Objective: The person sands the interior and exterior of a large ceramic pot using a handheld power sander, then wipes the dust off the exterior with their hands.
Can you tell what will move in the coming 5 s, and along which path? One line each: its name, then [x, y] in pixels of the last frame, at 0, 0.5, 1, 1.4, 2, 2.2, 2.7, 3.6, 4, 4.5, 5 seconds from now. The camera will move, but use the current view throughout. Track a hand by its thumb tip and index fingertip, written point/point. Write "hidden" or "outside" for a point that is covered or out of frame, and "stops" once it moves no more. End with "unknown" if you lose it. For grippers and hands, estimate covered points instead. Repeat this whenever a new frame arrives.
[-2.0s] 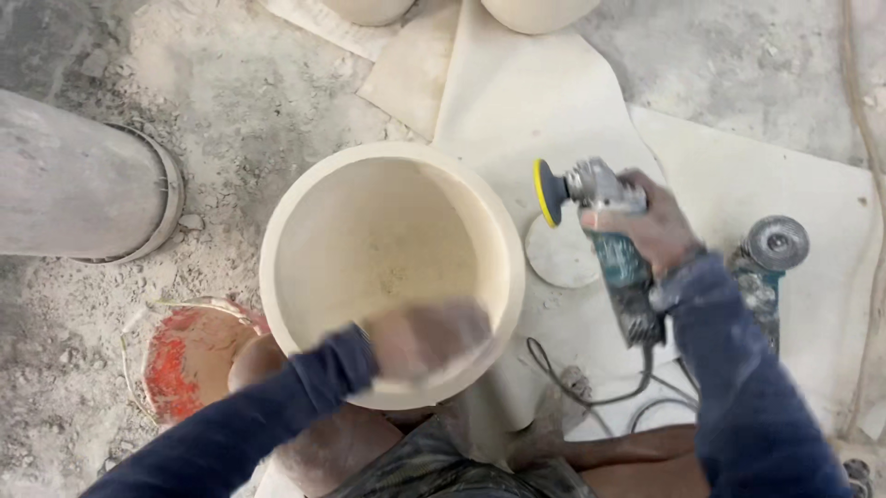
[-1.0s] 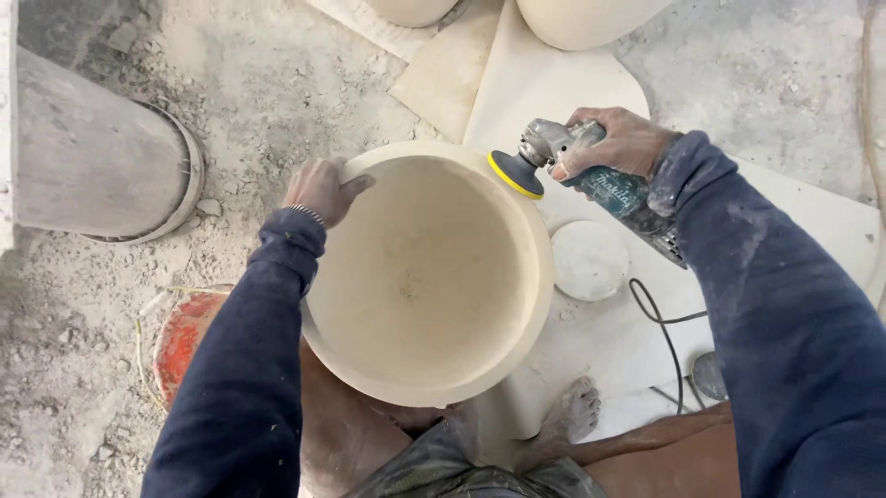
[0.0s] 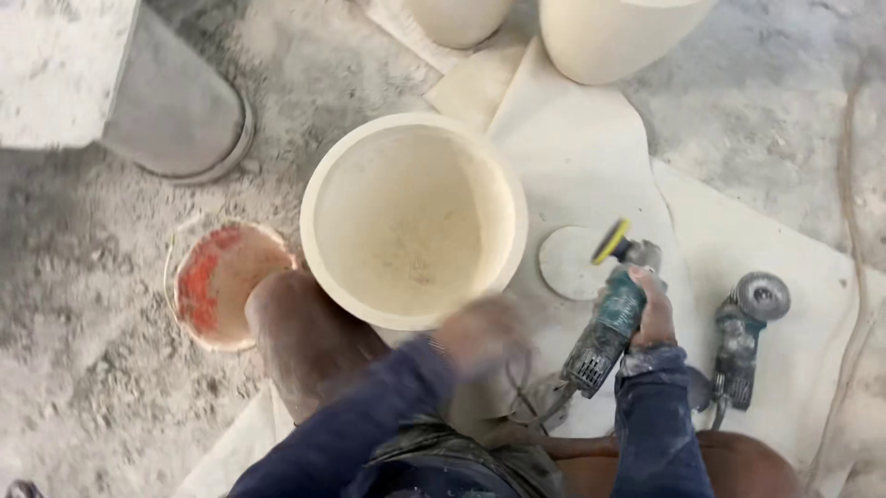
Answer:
large cream ceramic pot: [414, 224] [414, 224] [414, 224] [414, 224] [414, 224] [414, 224] [389, 222] [416, 211] [412, 190] [379, 199] [390, 174]
teal power sander with yellow-rimmed pad: [616, 311] [627, 315] [610, 283] [652, 302] [654, 314] stops
left hand: [528, 315]/[529, 269] [587, 366]/[591, 323] [598, 367]/[586, 316] [510, 310]/[523, 275] [444, 333]/[428, 314] [410, 330]/[387, 318] [323, 198]/[325, 202] [351, 156]/[329, 150] [330, 148]/[304, 149] [312, 155]/[287, 160] [290, 174]/[269, 178]
right hand: [600, 268]/[604, 267] [653, 282]/[637, 282] [586, 319]/[589, 293] [634, 299]/[627, 300] [636, 324]/[665, 340] [641, 338]/[676, 353] [509, 223]/[522, 212] [495, 244]/[479, 232] [465, 166]/[460, 140] [450, 266]/[444, 261] [449, 225]/[462, 198]

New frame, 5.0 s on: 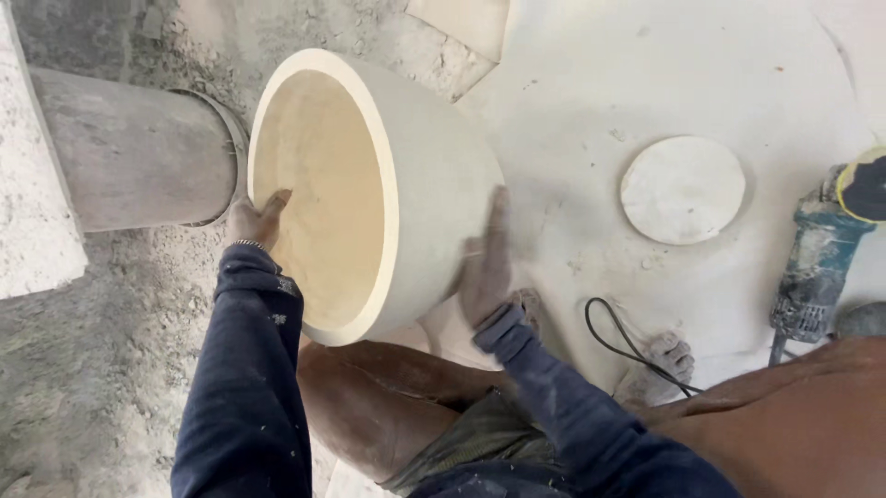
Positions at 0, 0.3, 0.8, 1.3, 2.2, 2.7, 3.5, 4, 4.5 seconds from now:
large cream ceramic pot: [371, 196] [369, 137] [372, 192] [406, 209] [372, 219] [384, 212] [395, 211] [377, 211] [372, 174]
left hand: [287, 194]/[271, 203] [280, 193]/[260, 187] [294, 230]/[273, 233] [424, 296]/[397, 260] [391, 337]/[366, 334] [360, 330]/[350, 291] [352, 307]/[344, 284] [338, 299]/[332, 262] [298, 161]/[313, 158]
right hand: [465, 251]/[477, 194] [457, 123]/[455, 56] [391, 119]/[378, 74] [438, 231]/[424, 161] [347, 262]/[341, 135] [436, 257]/[444, 195] [421, 248]/[436, 185] [343, 182]/[347, 110] [452, 240]/[456, 233]

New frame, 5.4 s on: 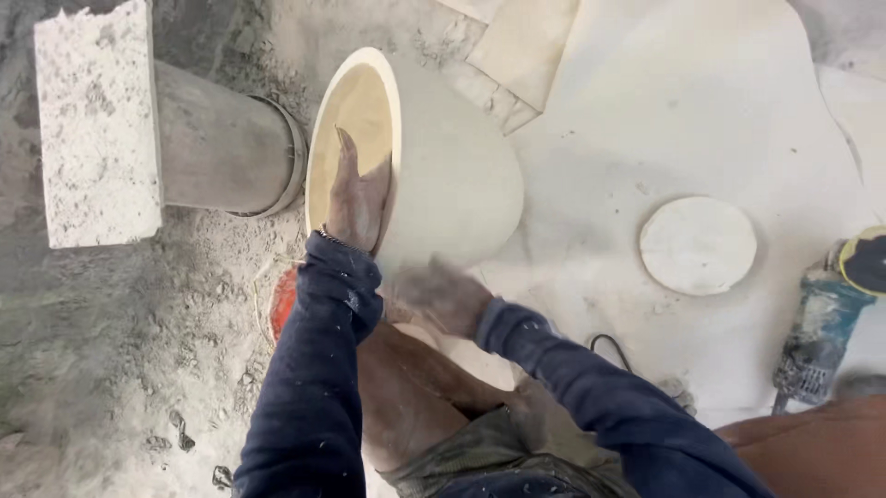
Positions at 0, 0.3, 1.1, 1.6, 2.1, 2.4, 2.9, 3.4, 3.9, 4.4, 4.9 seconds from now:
large cream ceramic pot: [413, 169] [421, 163] [488, 199] [466, 178] [464, 185] [480, 182] [461, 156] [455, 186] [448, 188] [440, 187] [454, 192]
left hand: [337, 123]/[431, 125] [473, 257]/[460, 216] [525, 299]/[498, 265] [406, 214]/[412, 197] [417, 186]/[392, 184] [401, 176]/[386, 188] [423, 130]/[399, 135] [412, 158]/[403, 165] [416, 138]/[387, 152] [437, 132]/[416, 125] [458, 136]/[513, 113]
right hand: [412, 293]/[403, 256] [508, 281]/[522, 245] [570, 250]/[590, 195] [420, 274]/[411, 228] [541, 219]/[557, 197] [436, 140]/[461, 92] [532, 163]/[524, 138] [530, 225]/[553, 197] [457, 248]/[477, 204] [431, 221]/[457, 160] [481, 159]/[495, 107]

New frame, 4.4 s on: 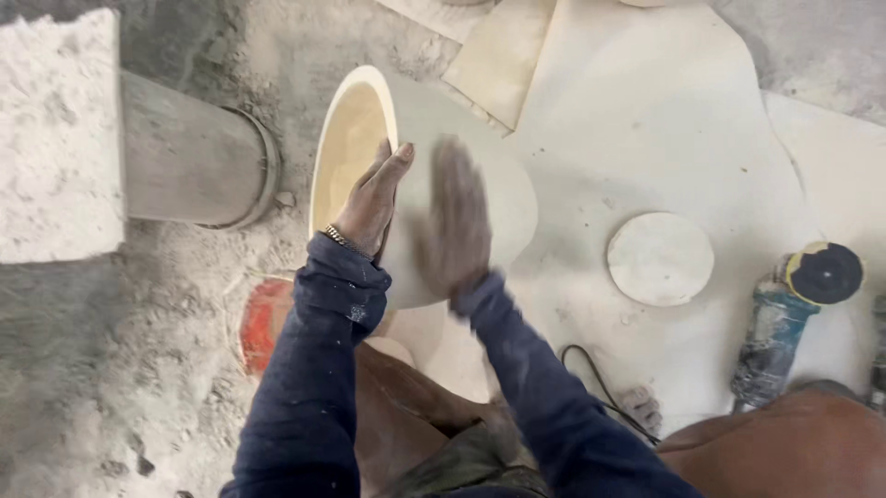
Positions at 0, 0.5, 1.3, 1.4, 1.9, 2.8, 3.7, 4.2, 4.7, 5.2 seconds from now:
large cream ceramic pot: [418, 191] [431, 197] [455, 199] [466, 210] [451, 225] [466, 199] [444, 205] [449, 239] [467, 233] [482, 236]
left hand: [415, 136]/[394, 128] [436, 142]/[490, 119] [495, 281]/[456, 249] [489, 264]/[453, 249] [403, 244]/[382, 256] [422, 150]/[413, 146] [413, 154]/[452, 149] [423, 188]/[498, 185] [462, 242]/[477, 191] [509, 338]/[489, 285]
right hand: [408, 225]/[435, 164] [458, 165]/[472, 114] [556, 257]/[576, 229] [526, 287]/[555, 242] [461, 190]/[473, 154] [444, 267]/[475, 201] [457, 151]/[461, 97] [461, 138]/[462, 109] [517, 160]/[515, 130] [587, 260]/[602, 230]

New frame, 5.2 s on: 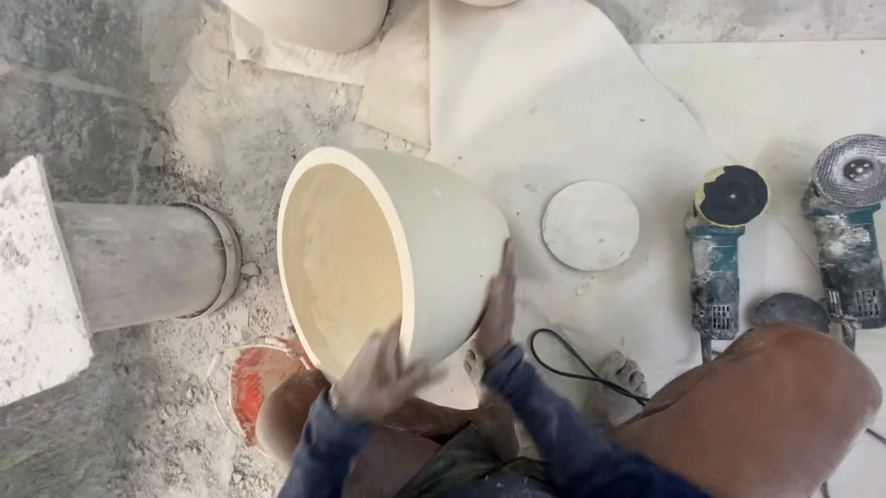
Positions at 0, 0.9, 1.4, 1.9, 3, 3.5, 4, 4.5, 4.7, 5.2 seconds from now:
large cream ceramic pot: [390, 263] [401, 221] [378, 221] [381, 243] [396, 253] [396, 247] [401, 246] [406, 226] [412, 218] [418, 255]
left hand: [431, 348]/[411, 305] [383, 246]/[376, 252] [266, 185]/[333, 177] [398, 270]/[395, 236] [389, 275]/[361, 262] [395, 311]/[353, 261] [410, 282]/[373, 258] [416, 184]/[378, 177] [444, 280]/[403, 239] [459, 325]/[429, 311]
right hand: [494, 256]/[506, 224] [430, 247]/[454, 199] [351, 204]/[361, 149] [346, 149]/[353, 112] [432, 255]/[449, 211] [437, 215]/[441, 177] [485, 182]/[479, 175] [511, 254]/[515, 238] [528, 231]/[532, 211] [544, 262]/[528, 266]

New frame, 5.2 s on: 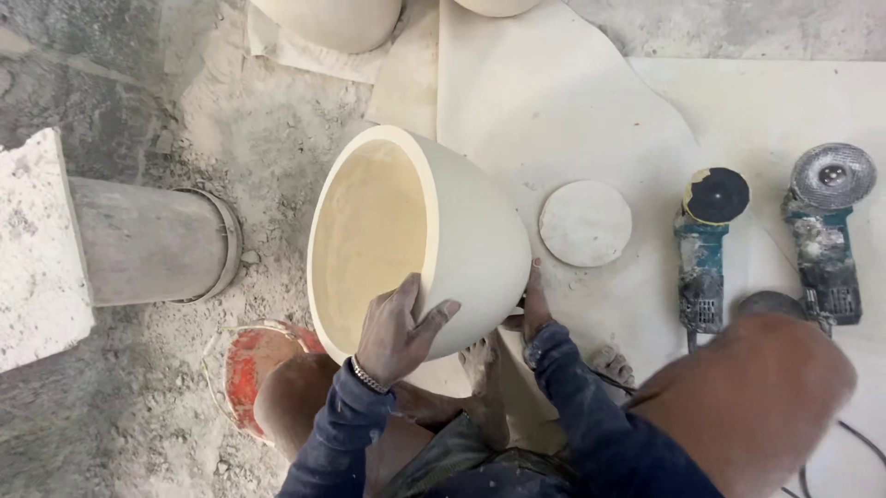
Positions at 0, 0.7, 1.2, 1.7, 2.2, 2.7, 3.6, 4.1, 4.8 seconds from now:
large cream ceramic pot: [418, 245] [414, 238] [413, 249] [415, 252] [411, 234] [409, 190] [408, 209] [408, 237] [411, 255]
left hand: [456, 305]/[427, 294] [408, 283]/[412, 260] [405, 314]/[447, 291] [448, 340]/[435, 290] [386, 284]/[406, 290] [350, 181]/[360, 162] [329, 178]/[348, 190] [331, 235]/[361, 215] [460, 309]/[436, 275]
right hand: [538, 258]/[522, 265] [425, 278]/[425, 222] [432, 318]/[433, 255] [451, 290]/[431, 242] [452, 154]/[450, 152] [503, 229]/[516, 206] [409, 200]/[419, 156] [368, 185]/[359, 146] [359, 148]/[362, 167]

